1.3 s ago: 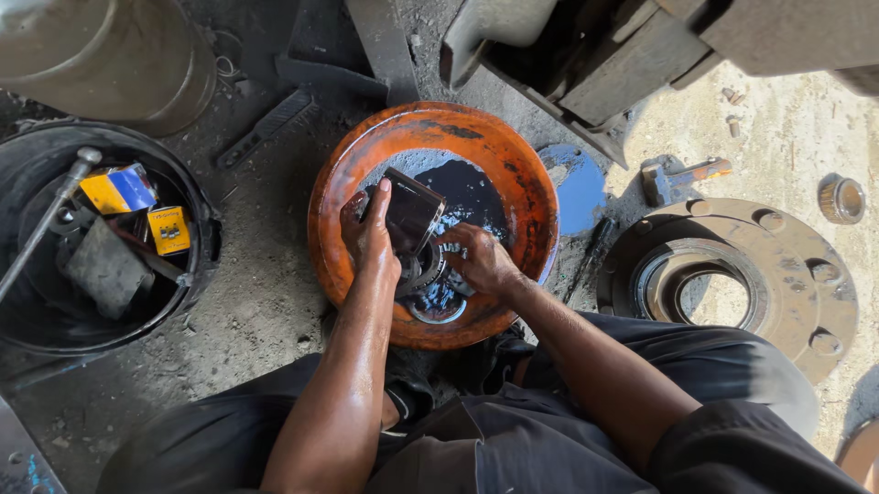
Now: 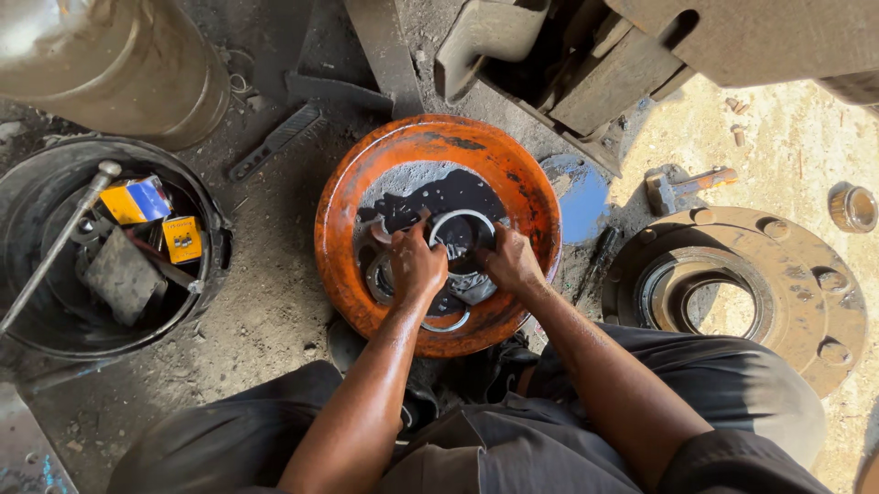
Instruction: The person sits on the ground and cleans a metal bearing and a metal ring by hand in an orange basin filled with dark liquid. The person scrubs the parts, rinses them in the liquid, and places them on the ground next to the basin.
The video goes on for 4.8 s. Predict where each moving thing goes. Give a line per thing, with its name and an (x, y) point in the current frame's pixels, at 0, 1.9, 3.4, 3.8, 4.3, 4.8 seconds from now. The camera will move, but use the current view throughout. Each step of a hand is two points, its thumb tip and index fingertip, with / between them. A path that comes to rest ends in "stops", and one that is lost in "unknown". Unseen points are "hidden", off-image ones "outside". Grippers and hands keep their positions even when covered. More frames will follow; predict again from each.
dark metal cylindrical sleeve: (461, 240) (586, 180) stops
tapered roller bearing: (423, 267) (423, 267) (384, 262) (430, 269) (431, 274) (413, 272)
wet grey rag: (471, 285) (471, 285) (451, 255) (462, 246) (464, 232) (444, 223)
flat metal ring: (382, 277) (394, 262) (386, 274) stops
left hand: (437, 248)/(425, 232) (418, 265)/(410, 259) (443, 262)/(427, 260) (455, 272)/(450, 275) (446, 262)/(423, 260) (425, 238)/(451, 256)
right hand: (478, 251)/(486, 235) (521, 210)/(519, 199) (473, 265)/(468, 246) (473, 253)/(469, 228) (476, 252)/(471, 207) (460, 235)/(465, 203)

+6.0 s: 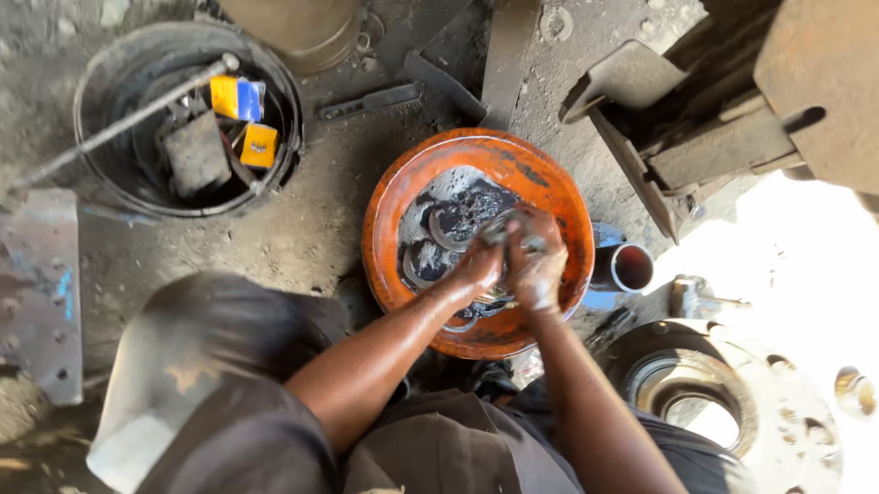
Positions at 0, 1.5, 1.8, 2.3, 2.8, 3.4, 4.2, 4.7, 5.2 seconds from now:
tapered roller bearing: (496, 279) (490, 284) (492, 284) (551, 281) (502, 278) (532, 277) (538, 265) (531, 285) (509, 293)
wet grey rag: (511, 233) (526, 247) (515, 213) (540, 248) (535, 255) (560, 248) (557, 223) (559, 243) (561, 240)
left hand: (516, 234)/(516, 258) (489, 231)/(507, 251) (498, 249)/(518, 257) (546, 274)/(548, 267) (509, 249)/(520, 262) (534, 246)/(538, 287) (532, 241)/(523, 286) (521, 281)/(525, 284) (520, 266)/(523, 285)
right hand: (509, 234)/(519, 218) (612, 217)/(555, 237) (495, 251)/(494, 228) (551, 232)/(543, 244) (526, 245)/(521, 243) (568, 239)/(553, 245) (577, 224)/(557, 223) (587, 233)/(559, 233) (570, 243)/(554, 238)

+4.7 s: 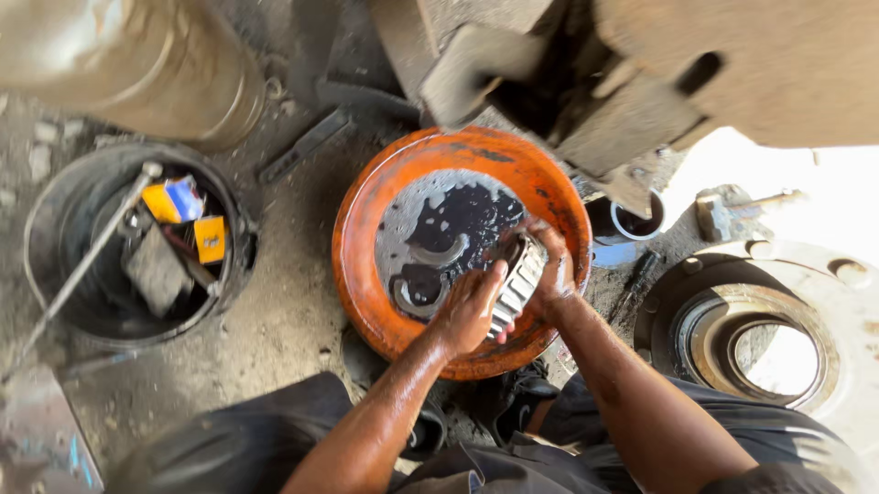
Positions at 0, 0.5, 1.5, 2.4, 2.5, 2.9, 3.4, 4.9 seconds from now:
tapered roller bearing: (514, 285) (495, 301) (482, 305) (430, 255) (435, 258) (433, 264) (435, 284) (462, 239)
wet grey rag: (519, 240) (511, 246) (494, 254) (498, 245) (499, 229) (500, 262) (496, 282) (503, 243)
left hand: (501, 287)/(509, 284) (494, 272)/(509, 285) (480, 270)/(480, 267) (436, 234)/(446, 243) (441, 238)/(448, 250) (438, 240)/(449, 262) (423, 254)/(443, 249) (494, 237)/(492, 246)
right hand: (544, 218)/(515, 229) (520, 248)/(505, 244) (496, 259)/(480, 249) (495, 244)/(501, 232) (493, 270)/(495, 236) (494, 258)/(490, 234) (486, 281)/(484, 265) (474, 215)/(485, 223)

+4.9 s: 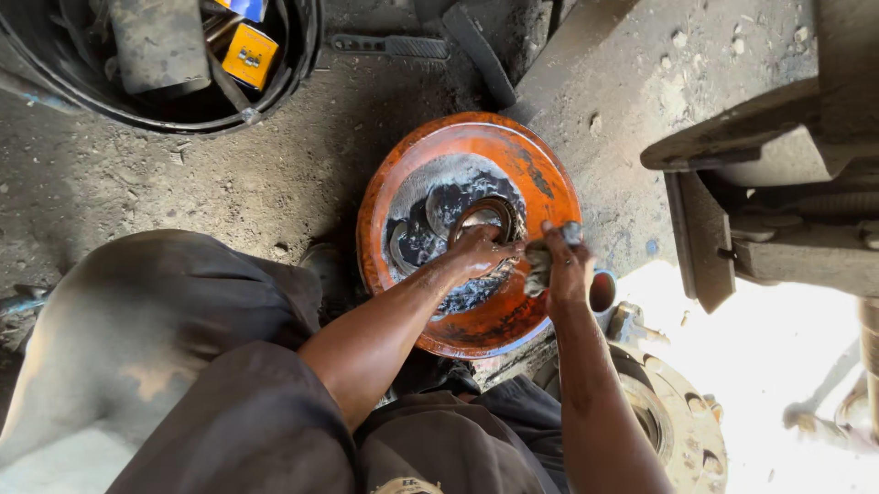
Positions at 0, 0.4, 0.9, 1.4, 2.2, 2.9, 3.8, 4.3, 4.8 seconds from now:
tapered roller bearing: (489, 231) (515, 248) (500, 251) (483, 243) (482, 240) (485, 248) (481, 247) (483, 255) (469, 252)
wet grey rag: (545, 261) (523, 287) (515, 299) (527, 242) (504, 280) (518, 249) (537, 233) (517, 275) (520, 267)
left hand: (521, 248)/(508, 253) (520, 279)/(498, 261) (488, 201)/(488, 221) (489, 207)/(480, 219) (473, 194)/(479, 216) (481, 201)/(488, 214) (475, 205)/(483, 212) (472, 206)/(474, 232) (465, 207)/(466, 226)
right hand: (543, 224)/(538, 235) (522, 252)/(510, 252) (522, 271)/(508, 255) (501, 266)/(523, 240) (492, 269)/(489, 264) (539, 231)/(536, 210) (553, 207)/(539, 207) (502, 250)/(508, 231) (540, 259)/(513, 252)

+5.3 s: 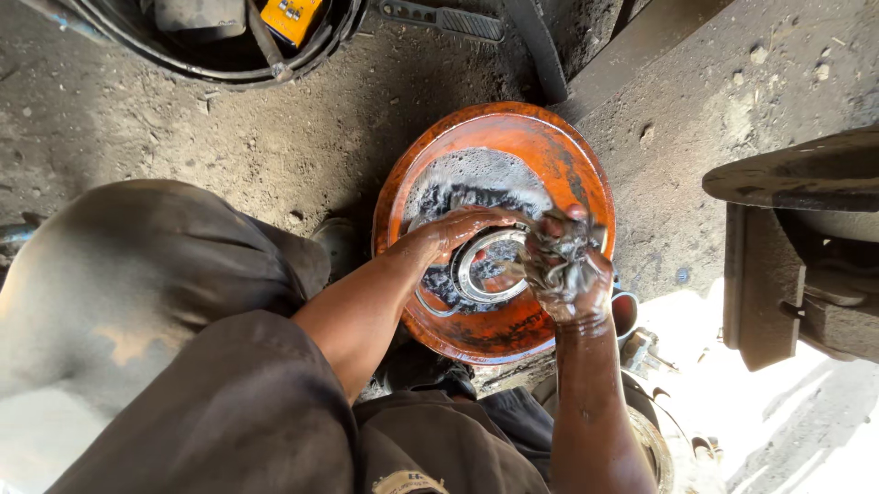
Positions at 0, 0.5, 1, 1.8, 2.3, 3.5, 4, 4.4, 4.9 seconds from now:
tapered roller bearing: (490, 263) (501, 266) (517, 248) (523, 275) (546, 275) (533, 258) (534, 257) (528, 247) (531, 267)
wet grey rag: (556, 257) (570, 257) (531, 279) stops
left hand: (508, 218)/(512, 225) (519, 234)/(522, 235) (519, 196)/(516, 212) (552, 216)/(550, 240) (563, 227)/(569, 230) (536, 216)/(527, 241) (521, 227)/(510, 237) (509, 230)/(491, 258) (546, 229)/(545, 237)
right hand: (597, 248)/(571, 211) (595, 219)/(575, 237) (572, 270)/(542, 258) (599, 283)/(565, 274) (601, 308)/(590, 279) (578, 275)/(562, 263) (573, 277)/(549, 278) (565, 269)/(544, 267) (535, 290)/(532, 285)

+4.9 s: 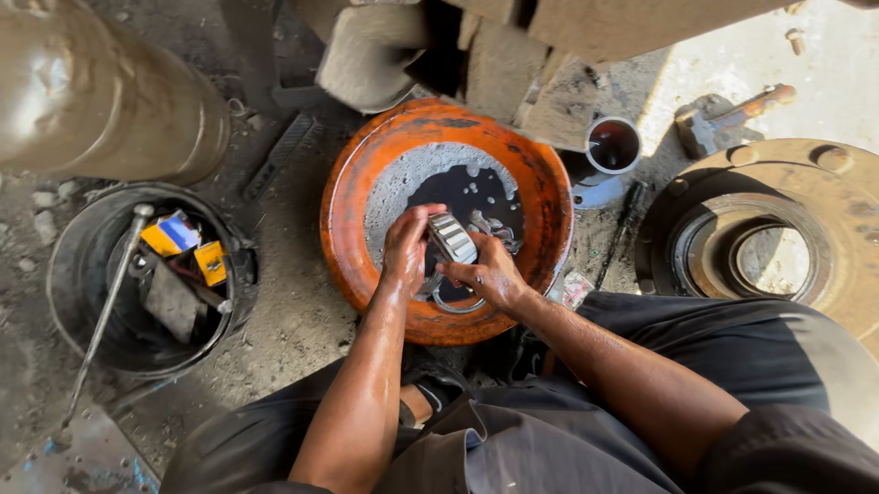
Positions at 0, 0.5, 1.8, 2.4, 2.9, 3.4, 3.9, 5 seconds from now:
tapered roller bearing: (452, 240) (447, 245) (630, 132) (619, 129) stops
wet grey rag: (492, 229) (492, 229) (492, 229) (492, 229) (471, 236) (482, 229) (483, 205) (469, 209)
left hand: (420, 213)/(437, 210) (418, 227)/(436, 240) (431, 239)/(434, 246) (435, 237)/(431, 245) (434, 265)/(434, 261) (421, 238)/(408, 209) (425, 219)/(394, 199) (412, 202)/(414, 213)
right hand: (441, 270)/(452, 259) (440, 269)/(446, 261) (583, 151)/(605, 135) (587, 148)/(611, 135) (474, 250)/(463, 214) (483, 247)/(477, 216) (482, 280)/(471, 257) (474, 214)/(461, 198)

